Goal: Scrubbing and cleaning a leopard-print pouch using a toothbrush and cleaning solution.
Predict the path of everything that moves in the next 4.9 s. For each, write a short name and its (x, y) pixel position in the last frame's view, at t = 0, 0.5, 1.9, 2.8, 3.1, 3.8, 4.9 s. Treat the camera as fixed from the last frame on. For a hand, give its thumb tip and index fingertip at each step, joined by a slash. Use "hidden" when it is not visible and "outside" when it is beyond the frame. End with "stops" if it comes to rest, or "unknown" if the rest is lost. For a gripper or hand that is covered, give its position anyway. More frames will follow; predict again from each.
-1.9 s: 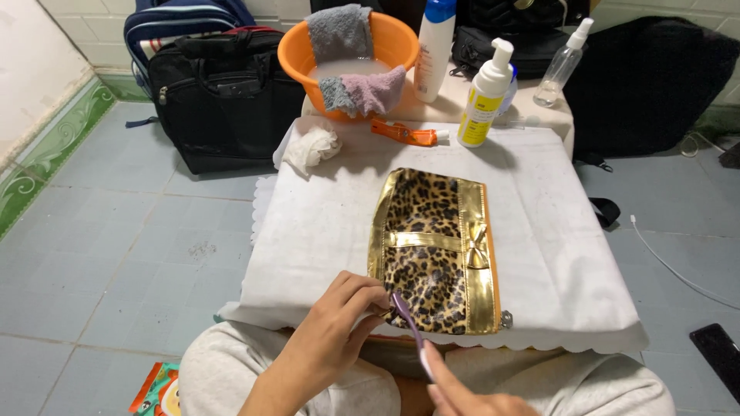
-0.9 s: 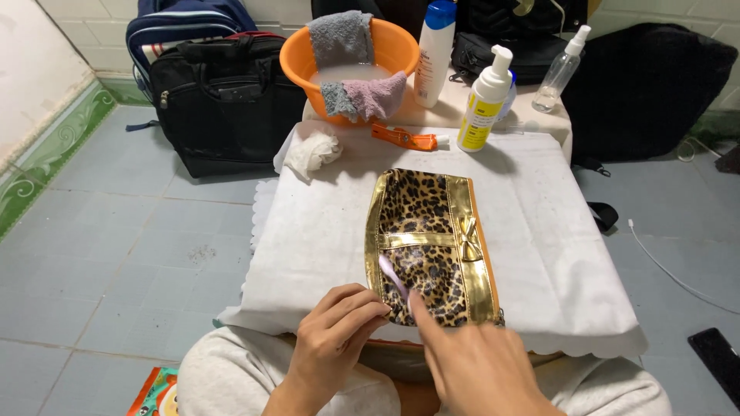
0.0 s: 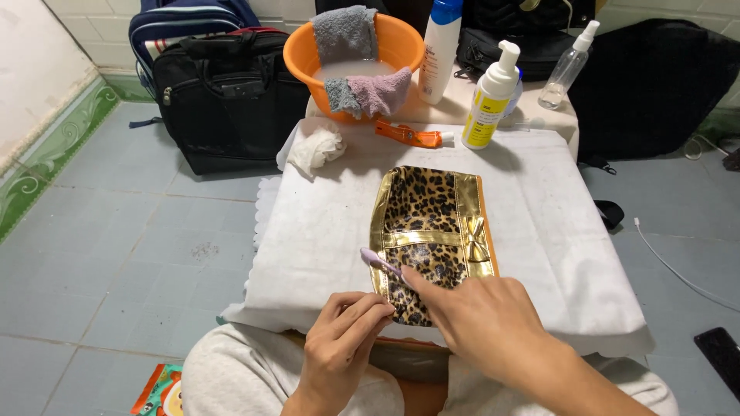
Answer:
leopard-print pouch with gold trim: (432, 245) (436, 243) (441, 245) (430, 237) (428, 239) (411, 237) (411, 238)
purple and white toothbrush: (404, 276) (449, 296) (477, 356) (458, 326) (499, 354) (440, 300) (449, 283)
left hand: (389, 324)/(393, 308) (389, 324)/(393, 307) (418, 327)/(426, 309) (415, 320)/(427, 302) (413, 322)/(424, 307) (409, 328)/(425, 308) (407, 330)/(419, 313)
right hand: (430, 306)/(413, 269) (477, 336)/(461, 289) (475, 388)/(482, 358) (491, 371)/(481, 321) (529, 400)/(519, 358) (467, 344)/(453, 290) (474, 318)/(455, 284)

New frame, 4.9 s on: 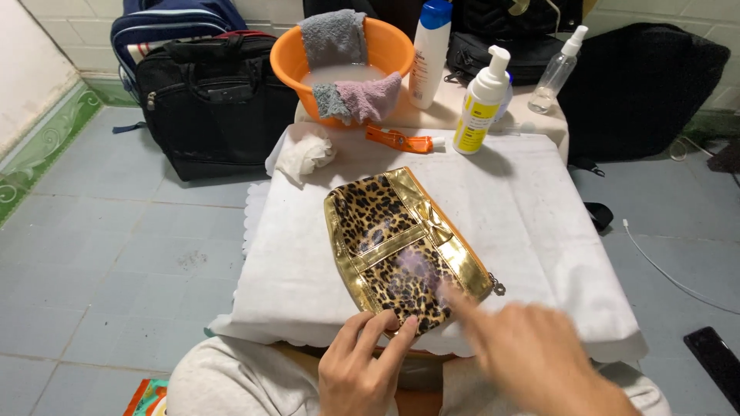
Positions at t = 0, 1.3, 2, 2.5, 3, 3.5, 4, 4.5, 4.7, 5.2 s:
purple and white toothbrush: (442, 291) (447, 336) (430, 330) (427, 323) (436, 290) (461, 276) (490, 311) (501, 347) (491, 349) (484, 342)
left hand: (400, 341)/(412, 324) (396, 334)/(399, 332) (398, 337)/(401, 333) (397, 336)/(400, 332) (397, 335)/(398, 334) (401, 338)/(401, 335) (399, 336)/(400, 337) (428, 345)/(424, 316) (435, 335)/(429, 314) (434, 331)/(429, 311)
right hand: (466, 327)/(447, 292) (487, 387)/(466, 331) (469, 383)/(447, 323) (452, 367)/(433, 314) (453, 317)/(437, 288) (483, 308)/(470, 278) (519, 360)/(498, 308) (537, 392)/(519, 346) (479, 405)/(469, 368) (494, 387)/(486, 353)

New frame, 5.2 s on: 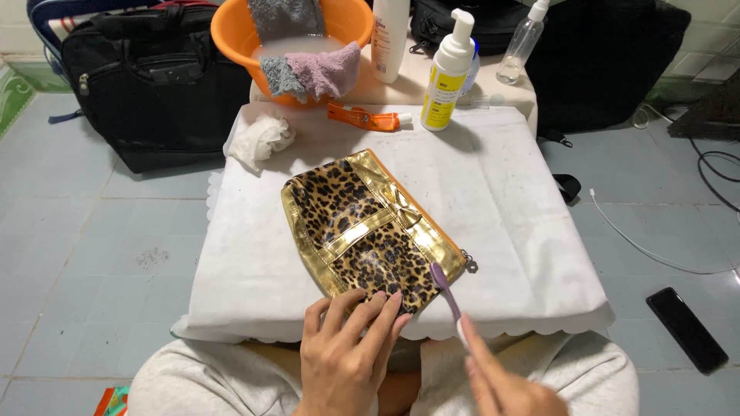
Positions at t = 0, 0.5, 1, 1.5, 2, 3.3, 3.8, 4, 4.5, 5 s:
leopard-print pouch with gold trim: (368, 232) (365, 230) (362, 231) (359, 232) (356, 235) (350, 245) stops
purple and white toothbrush: (459, 321) (409, 348) (429, 337) (387, 367) (421, 331) (385, 328) (383, 308) (406, 276) (394, 238) (376, 227)
left hand: (402, 319)/(396, 299) (383, 301)/(386, 294) (390, 314)/(393, 306) (385, 306)/(387, 302) (384, 308)/(389, 307) (378, 336)/(353, 314) (367, 340)/(343, 314) (370, 340)/(345, 315) (377, 337)/(352, 316) (378, 339)/(349, 314)
right hand: (470, 365)/(462, 332) (423, 381)/(418, 352) (423, 388)/(428, 346) (408, 379)/(407, 365) (415, 382)/(424, 340) (444, 370)/(391, 322) (433, 354)/(390, 302) (429, 309)/(404, 270) (417, 274)/(399, 242) (405, 260)/(381, 226)

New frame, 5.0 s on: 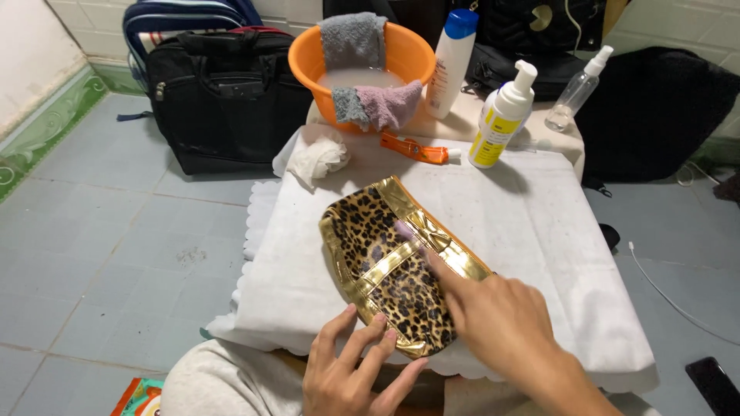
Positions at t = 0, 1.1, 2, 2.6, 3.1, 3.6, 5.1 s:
purple and white toothbrush: (427, 255) (392, 240) (530, 277) (522, 300) (526, 290) (522, 268) (485, 266)
left hand: (419, 367)/(393, 338) (374, 296)/(319, 242) (476, 364)/(468, 309) (484, 340)/(468, 289) (481, 333)/(456, 286) (480, 341)/(460, 288) (417, 339)/(417, 316)
right hand: (454, 292)/(430, 255) (404, 275)/(394, 232) (553, 309)/(546, 297) (548, 336)/(529, 307) (569, 321)/(534, 299) (564, 291)/(528, 272) (520, 292)/(481, 270)

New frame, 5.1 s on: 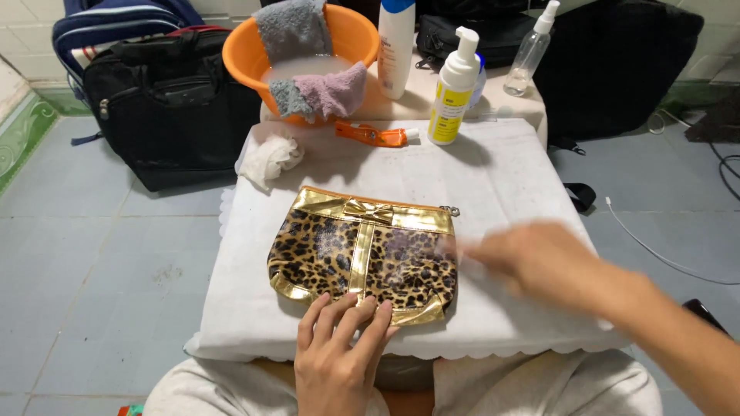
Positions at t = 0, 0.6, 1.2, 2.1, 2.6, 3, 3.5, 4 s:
purple and white toothbrush: (453, 247) (412, 285) (426, 297) (479, 323) (477, 290) (489, 260) (483, 283) (493, 279)
left hand: (392, 330)/(388, 308) (391, 331)/(375, 317) (389, 324)/(371, 332) (400, 319)/(397, 316) (446, 325)/(412, 283) (447, 325)/(410, 284) (431, 318)/(412, 286) (428, 319)/(411, 287)
right hand: (490, 269)/(450, 251) (457, 309)/(413, 286) (477, 326)/(432, 296) (518, 374)/(498, 325) (512, 329)/(489, 293) (525, 289)/(499, 266) (522, 317)/(492, 289) (536, 301)/(495, 282)

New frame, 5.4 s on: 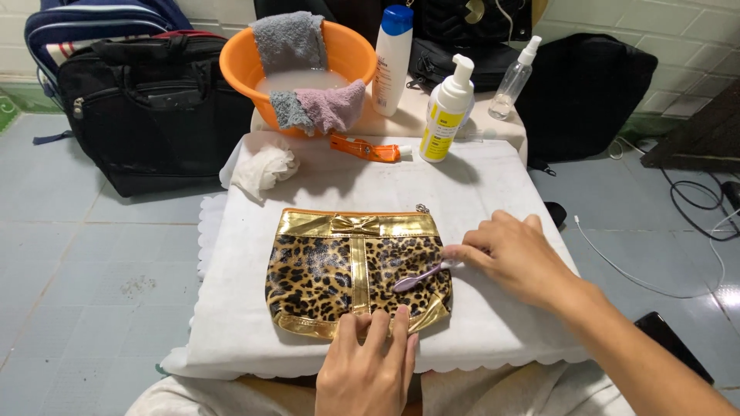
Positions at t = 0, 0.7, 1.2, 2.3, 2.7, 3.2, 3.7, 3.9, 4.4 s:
purple and white toothbrush: (443, 266) (439, 234) (422, 233) (453, 238) (467, 249) (447, 266) (447, 267) (454, 256) (456, 247)
right hand: (447, 254)/(457, 263) (446, 219)/(453, 235) (428, 220)/(443, 231) (465, 222)/(462, 238) (470, 233)/(492, 249) (449, 248)/(478, 250) (445, 255)/(480, 252) (456, 241)/(489, 233) (461, 234)/(487, 227)

